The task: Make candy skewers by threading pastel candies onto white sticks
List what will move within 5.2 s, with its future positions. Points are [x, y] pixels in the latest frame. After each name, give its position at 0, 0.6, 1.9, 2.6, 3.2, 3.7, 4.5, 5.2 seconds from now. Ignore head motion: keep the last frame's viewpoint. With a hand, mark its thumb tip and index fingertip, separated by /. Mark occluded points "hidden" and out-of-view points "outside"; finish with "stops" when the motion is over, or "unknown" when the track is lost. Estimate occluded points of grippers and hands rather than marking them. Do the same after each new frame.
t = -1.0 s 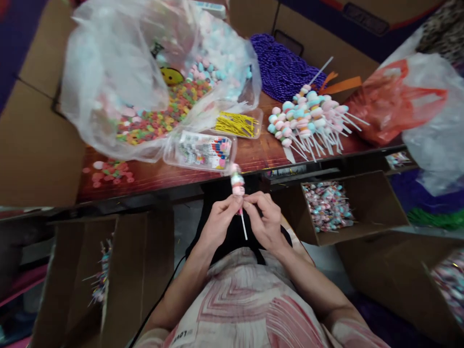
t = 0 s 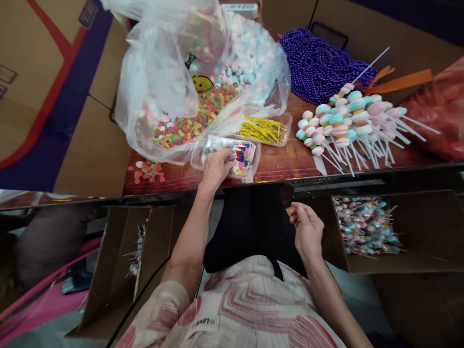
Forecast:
clear printed candy wrapper: [233, 157] [244, 182] [249, 189] [243, 183] [230, 179] [224, 183] [218, 185] [221, 188]
pastel candy skewer: hidden hidden [341, 135] [341, 135] [337, 144] [270, 188] [257, 195] [262, 196]
left hand: [234, 164]/[233, 163] [244, 183]/[242, 183] [245, 185]/[243, 189] [236, 174]/[232, 179] [221, 172]/[221, 177] [217, 175]/[218, 180] [212, 178]/[212, 183] [215, 179]/[216, 187]
right hand: [298, 206]/[293, 205] [256, 181]/[259, 187] [273, 188]/[279, 206] [357, 164]/[355, 165] [352, 174]/[349, 174] [307, 201]/[301, 203] [297, 211]/[292, 212] [299, 210]/[296, 210]

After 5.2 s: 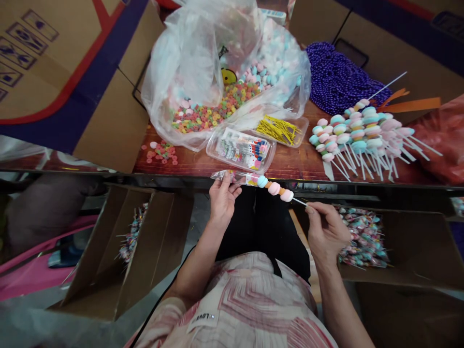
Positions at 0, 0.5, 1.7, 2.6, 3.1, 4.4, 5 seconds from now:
clear printed candy wrapper: [235, 178] [239, 180] [235, 184] [234, 181] [232, 178] [245, 175] [231, 181]
pastel candy skewer: [276, 189] [270, 196] [262, 193] [253, 197] [253, 194] [253, 187] [242, 195]
left hand: [231, 168]/[229, 177] [236, 172]/[234, 175] [232, 177]/[234, 183] [242, 181]/[242, 182] [246, 182]/[246, 181] [256, 191]/[264, 196] [234, 179]/[241, 183]
right hand: [309, 208]/[306, 207] [301, 207]/[297, 208] [287, 212]/[285, 215] [274, 220]/[271, 228] [273, 218]/[268, 222] [265, 213]/[260, 217] [256, 216]/[254, 224]

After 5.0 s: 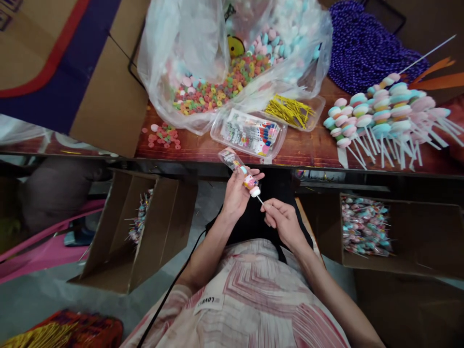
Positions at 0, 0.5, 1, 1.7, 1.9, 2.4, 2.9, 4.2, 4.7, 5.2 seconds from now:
clear printed candy wrapper: [238, 167] [239, 169] [240, 167] [240, 169] [244, 172] [242, 169] [234, 157] [240, 144] [253, 154] [260, 160]
pastel candy skewer: [249, 182] [249, 182] [248, 179] [242, 170] [243, 171] [240, 167] [234, 157] [240, 144] [253, 154] [260, 160]
yellow twist tie: hidden hidden hidden hidden hidden hidden hidden [282, 123] [248, 171] [253, 180]
left hand: [241, 165]/[248, 170] [244, 167]/[252, 172] [246, 168]/[253, 174] [253, 176]/[260, 178] [255, 182]/[265, 184] [250, 178]/[254, 178] [245, 173]/[253, 167] [244, 158]/[247, 160] [250, 170]/[243, 172] [254, 173]/[252, 178]
right hand: [263, 203]/[261, 212] [266, 203]/[262, 211] [260, 199]/[256, 204] [258, 197]/[255, 204] [257, 198]/[255, 206] [253, 197]/[252, 206] [247, 176]/[248, 195] [285, 113]/[288, 104] [251, 171]/[252, 175] [255, 178]/[259, 181]

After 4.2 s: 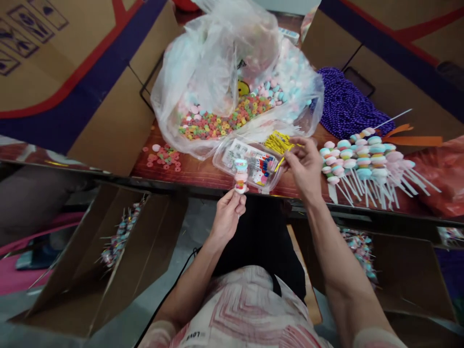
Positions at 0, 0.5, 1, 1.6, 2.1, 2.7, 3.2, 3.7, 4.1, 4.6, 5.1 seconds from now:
clear printed candy wrapper: [241, 177] [252, 188] [259, 194] [263, 196] [263, 191] [265, 211] [333, 229] hidden hidden hidden hidden
pastel candy skewer: [241, 177] [252, 188] [259, 194] [263, 196] [263, 191] [265, 211] [333, 229] hidden hidden hidden hidden
yellow twist tie: [281, 161] [247, 204] [251, 214] [254, 213] [258, 210] [269, 225] [321, 247] hidden hidden hidden hidden
clear printed candy wrapper: hidden hidden hidden hidden hidden hidden hidden [254, 167] [262, 185] [252, 197] [258, 198]
left hand: [244, 192]/[246, 192] [248, 204]/[241, 203] [253, 208]/[250, 211] [257, 212]/[254, 208] [261, 213]/[257, 210] [267, 223]/[271, 236] [295, 219]/[294, 219] [253, 172]/[252, 173] [269, 181]/[269, 184] [258, 202]/[256, 199] [260, 197]/[254, 198]
right hand: [283, 154]/[286, 146] [249, 203]/[250, 207] [254, 213]/[256, 215] [257, 212]/[254, 213] [261, 214]/[255, 216] [278, 230]/[271, 233] [320, 254]/[314, 254] [332, 239]/[326, 235] [282, 205]/[284, 197] [269, 201]/[269, 209] [273, 206]/[275, 214]

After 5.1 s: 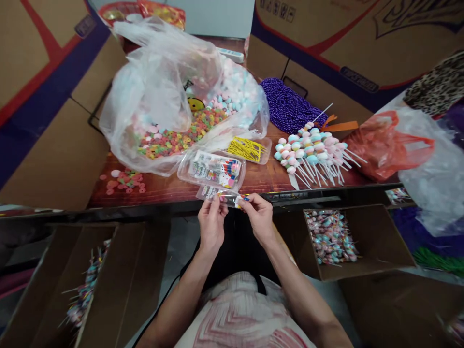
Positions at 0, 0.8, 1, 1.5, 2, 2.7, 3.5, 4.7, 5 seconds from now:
clear printed candy wrapper: [223, 197] [234, 191] [233, 189] [219, 187] [211, 189] [205, 192] [204, 194] [201, 198] [203, 198]
pastel candy skewer: hidden hidden hidden [298, 154] [254, 192] [246, 200] [244, 205] [248, 196] [227, 189]
left hand: [222, 196]/[220, 199] [231, 186]/[227, 193] [225, 183]/[221, 188] [210, 181]/[209, 186] [199, 183]/[201, 189] [196, 185]/[196, 191] [195, 188]/[196, 192] [191, 191]/[195, 196] [196, 193]/[199, 198]
right hand: [238, 201]/[243, 208] [257, 186]/[258, 201] [282, 168]/[279, 175] [297, 168]/[294, 172] [274, 204]/[271, 205] [266, 211]/[264, 214] [265, 215]/[263, 217] [260, 212]/[260, 212] [239, 207]/[239, 205]

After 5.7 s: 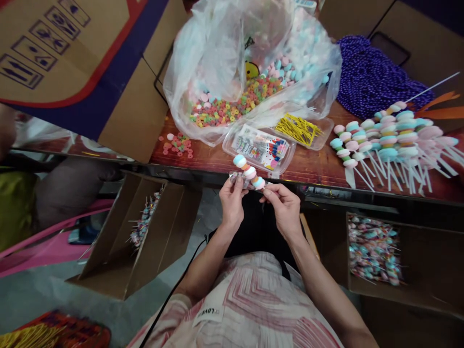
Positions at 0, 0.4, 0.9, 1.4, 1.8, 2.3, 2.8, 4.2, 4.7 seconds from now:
clear printed candy wrapper: [247, 183] [246, 179] [238, 177] [239, 175] [239, 177] [239, 177] [238, 176] [257, 153] [256, 153]
pastel candy skewer: [250, 173] [257, 169] [279, 180] [278, 189] [276, 192] [279, 191] [276, 193] [266, 141] [254, 146]
left hand: [243, 175]/[244, 178] [235, 174]/[237, 179] [226, 168]/[228, 177] [228, 168]/[229, 175] [228, 168]/[228, 174] [227, 169]/[230, 175] [226, 167]/[228, 174] [258, 145]/[258, 147] [253, 146]/[252, 151]
right hand: [265, 190]/[263, 191] [271, 188]/[270, 189] [291, 199]/[288, 199] [298, 206]/[294, 206] [297, 208]/[294, 209] [299, 208]/[296, 208] [299, 210]/[294, 210] [279, 161]/[277, 163] [272, 166]/[269, 167]

